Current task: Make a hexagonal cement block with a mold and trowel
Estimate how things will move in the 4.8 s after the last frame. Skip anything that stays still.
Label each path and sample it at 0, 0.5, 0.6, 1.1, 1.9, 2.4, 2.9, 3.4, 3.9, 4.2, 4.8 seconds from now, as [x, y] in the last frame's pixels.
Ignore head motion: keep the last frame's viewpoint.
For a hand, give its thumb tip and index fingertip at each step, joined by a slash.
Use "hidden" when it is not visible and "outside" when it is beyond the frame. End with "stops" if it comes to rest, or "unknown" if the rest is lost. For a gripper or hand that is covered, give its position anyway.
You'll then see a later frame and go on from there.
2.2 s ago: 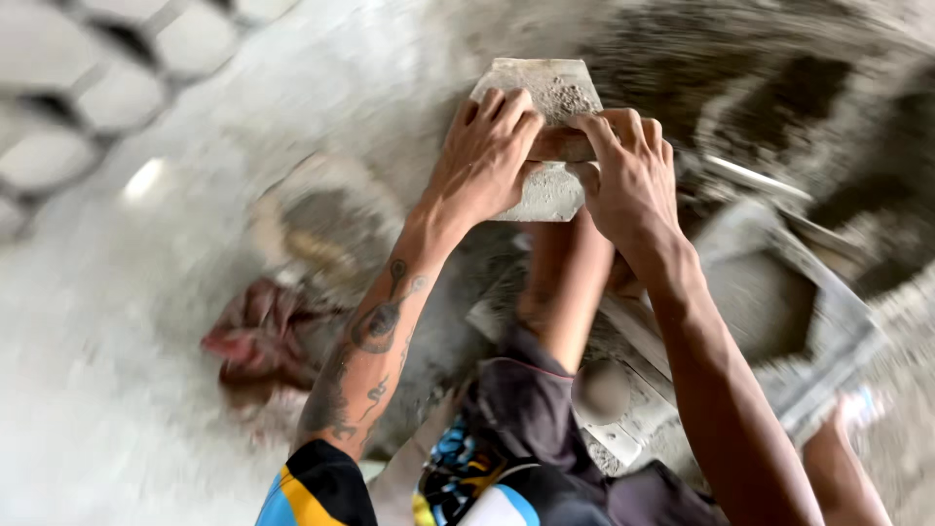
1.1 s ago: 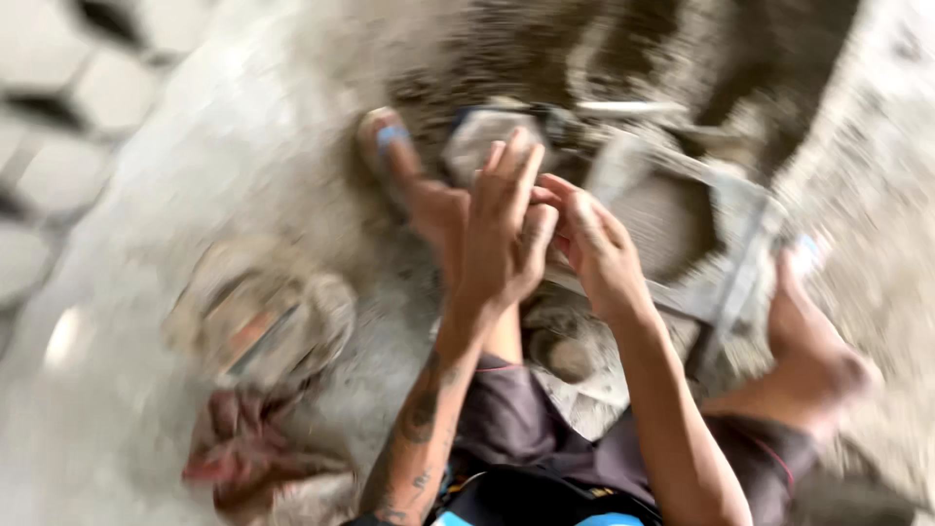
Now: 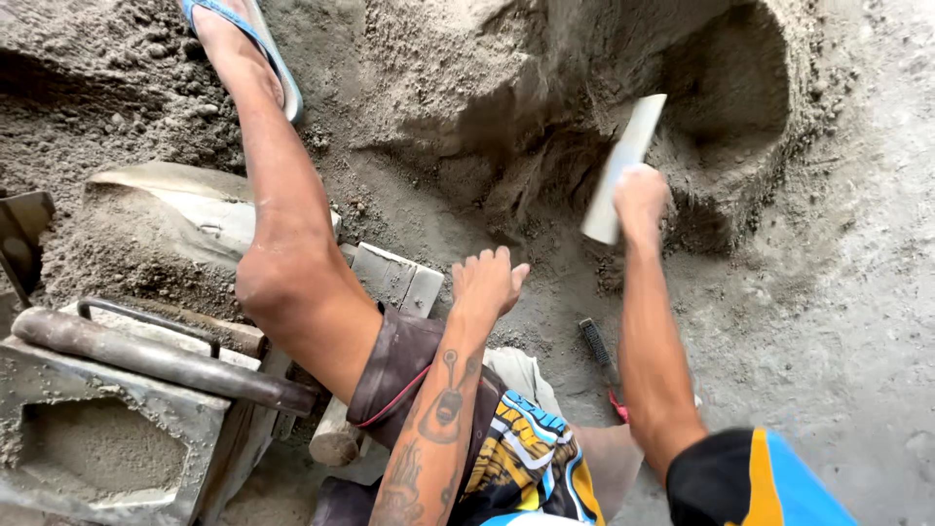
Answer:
flat rectangular trowel: [624, 168] outside [546, 5] [611, 89] [624, 81] [667, 31] [594, 128] [563, 302] [550, 316] [619, 254] [149, 414]
left hand: [531, 267]/[505, 258] [521, 270]/[500, 268] [521, 270]/[499, 268] [526, 277]/[504, 271] [522, 284]/[504, 276] [520, 281]/[502, 269] [519, 287]/[499, 275] [505, 298]/[488, 286] [515, 294]/[498, 284] [498, 264]/[494, 246] outside
right hand: [629, 179]/[625, 184] outside [569, 6]/[556, 20] [623, 83]/[599, 88] [629, 110]/[607, 88] [666, 48]/[644, 39] [603, 149]/[594, 141] [568, 308]/[567, 301] [551, 310]/[548, 312] [567, 277]/[585, 257] [131, 431]/[175, 388]

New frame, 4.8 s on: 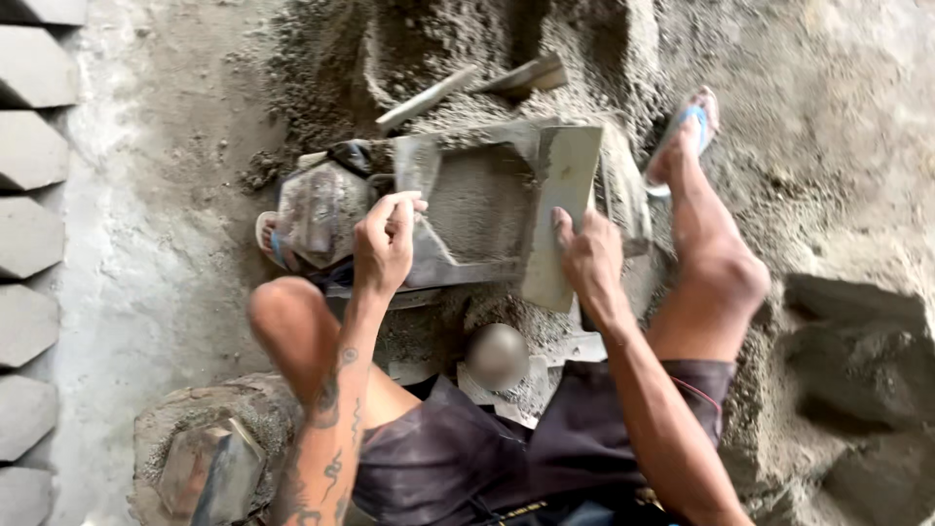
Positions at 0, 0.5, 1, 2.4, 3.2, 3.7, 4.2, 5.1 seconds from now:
flat rectangular trowel: [562, 216] [518, 155] [406, 239] [573, 132] [793, 420] [603, 440] [725, 428] [571, 211]
left hand: [408, 206]/[424, 201] [365, 189]/[380, 184] [313, 185]/[336, 175] [339, 181]/[368, 179] [832, 308]/[837, 308] [740, 409]/[725, 387] [805, 385]/[810, 375] [461, 203]/[444, 166]
right hand: [560, 212]/[582, 223] [524, 161]/[513, 160] [410, 243]/[418, 247] [555, 151]/[565, 160] [769, 431]/[769, 424] [605, 436]/[595, 431] [709, 431]/[712, 430] [569, 237]/[577, 220]

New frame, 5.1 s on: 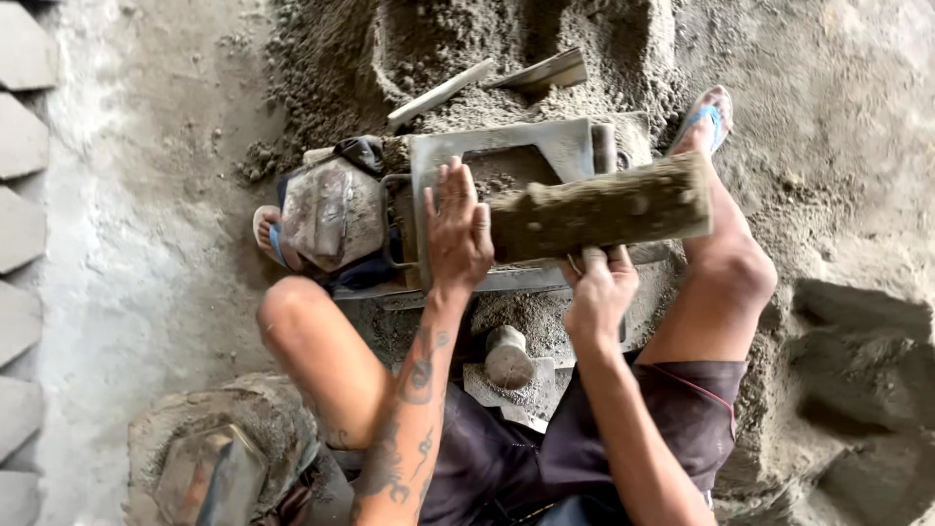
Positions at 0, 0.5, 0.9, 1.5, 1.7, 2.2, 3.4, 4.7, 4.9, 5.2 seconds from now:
flat rectangular trowel: [599, 215] [552, 147] stops
left hand: [481, 204]/[463, 163] [470, 205]/[466, 174] [507, 230]/[496, 220] [514, 207]/[505, 195] [509, 212]/[497, 204] [509, 207]/[499, 201] [506, 206]/[500, 195] [530, 205]/[521, 208] [537, 212]/[526, 202] [527, 202]/[520, 205]
right hand: [596, 243]/[605, 224] [572, 186]/[572, 191] [565, 184]/[567, 191] [564, 186]/[566, 192] [563, 185]/[564, 193] [560, 183]/[562, 193] [561, 179]/[565, 190] stops

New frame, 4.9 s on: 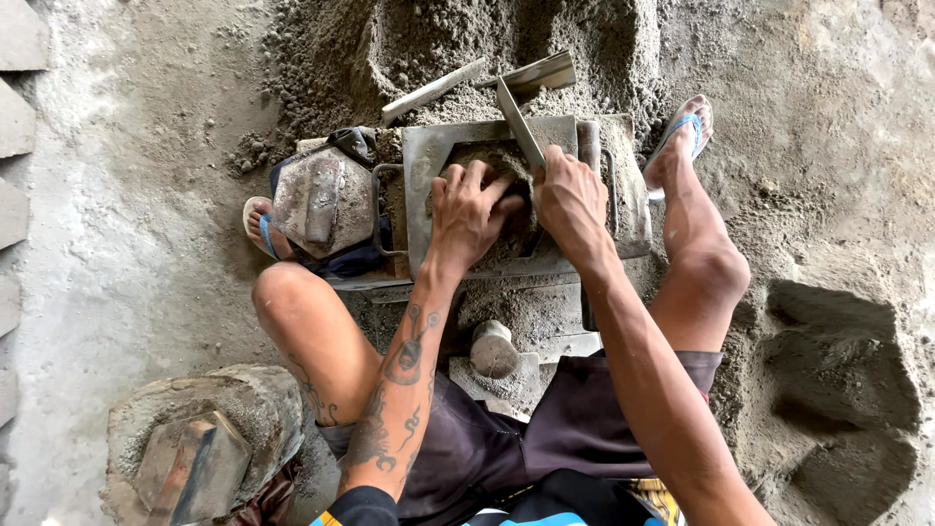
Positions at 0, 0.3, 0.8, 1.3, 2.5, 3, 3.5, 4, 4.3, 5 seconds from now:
flat rectangular trowel: [526, 137] [525, 140] [472, 219] [568, 177] [606, 212] [568, 205] [508, 194] [449, 200] [589, 213] [754, 395]
left hand: [516, 199]/[506, 189] [507, 189]/[500, 193] [401, 167]/[368, 136] [453, 176]/[444, 138] [436, 149]/[429, 120] [457, 174]/[446, 134] [458, 173]/[442, 135] [440, 165]/[430, 129] [615, 180]/[579, 125] [802, 373]/[767, 331]
right hand: [540, 167]/[544, 178] [544, 168]/[546, 180] [480, 232]/[502, 236] [574, 190]/[589, 206] [613, 212]/[616, 234] [579, 201]/[585, 220] [530, 196]/[539, 219] [459, 201]/[473, 222] [600, 208]/[606, 186] [753, 405]/[741, 413]

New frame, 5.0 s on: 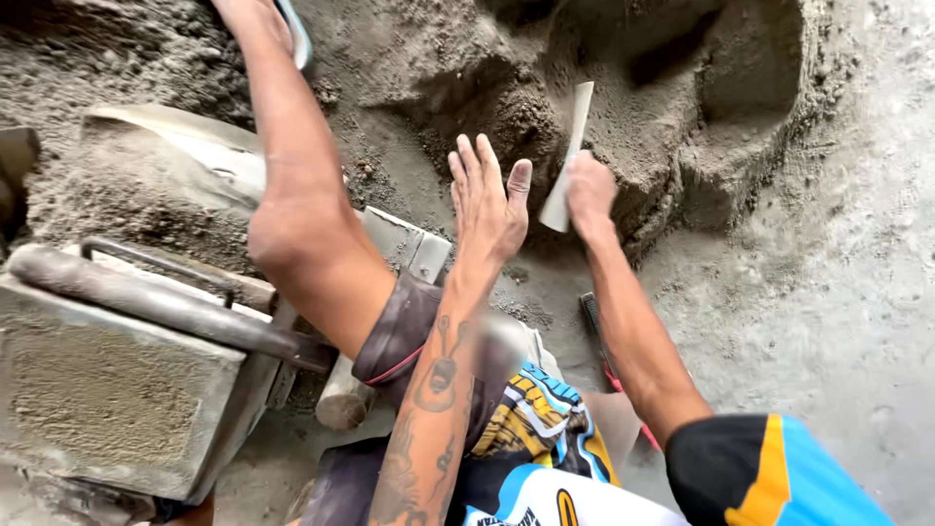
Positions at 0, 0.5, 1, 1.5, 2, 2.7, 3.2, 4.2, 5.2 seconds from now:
flat rectangular trowel: [568, 156] [549, 173] [526, 194] stops
hexagonal metal press lid: [100, 486] [100, 486] [100, 486] [100, 486] [97, 481] outside [80, 437] [89, 431] [89, 431]
thick metal rod: [172, 310] [172, 310] [172, 310] [172, 310] [172, 310] [172, 310] [172, 310] [172, 310] outside
left hand: [531, 167]/[483, 134] [563, 236]/[511, 146] [61, 516]/[5, 504] outside [93, 465]/[68, 507] [44, 484]/outside [90, 431]/[51, 417] [48, 486]/outside [71, 472]/[49, 495]
right hand: [582, 157]/[583, 171] [513, 153]/[466, 154] [39, 448]/outside outside [61, 468]/[42, 502] [26, 507]/outside [90, 477]/[56, 408] [137, 389]/[141, 331] outside

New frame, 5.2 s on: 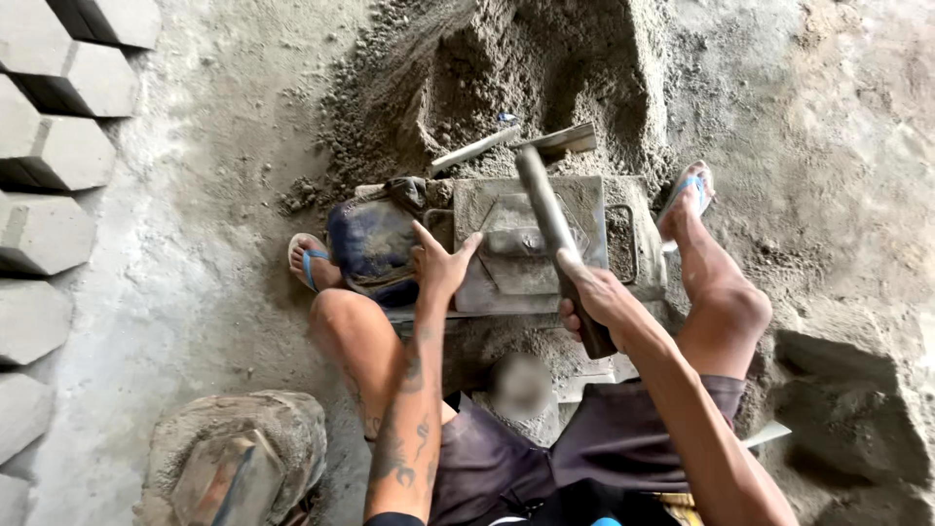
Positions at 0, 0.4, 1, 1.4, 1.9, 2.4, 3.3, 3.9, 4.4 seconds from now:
square metal mold with hexagonal cavity: [529, 244] [529, 244] [529, 244] [529, 244] [529, 244] [529, 244] [529, 244] [528, 247] [536, 334]
hexagonal metal press lid: [526, 243] [526, 243] [526, 243] [526, 243] [526, 243] [526, 243] [526, 243] [529, 246] [536, 337]
thick metal rod: [564, 251] [538, 262] [576, 294] [577, 268] [559, 287] [580, 245] [659, 245] [650, 274] [650, 274]
left hand: [478, 239]/[409, 222] [481, 259]/[404, 217] [481, 259]/[403, 218] [473, 250]/[404, 229] [475, 246]/[412, 229] [475, 246]/[413, 230] [466, 242]/[410, 226] [426, 220]/[435, 253] [425, 318]/[441, 353]
right hand: [562, 253]/[559, 293] [550, 274]/[543, 322] [575, 298]/[569, 346] [575, 288]/[566, 339] [562, 292]/[558, 338] [573, 281]/[557, 321] [637, 281]/[638, 306] [634, 218]/[636, 206] [621, 272]/[620, 293]

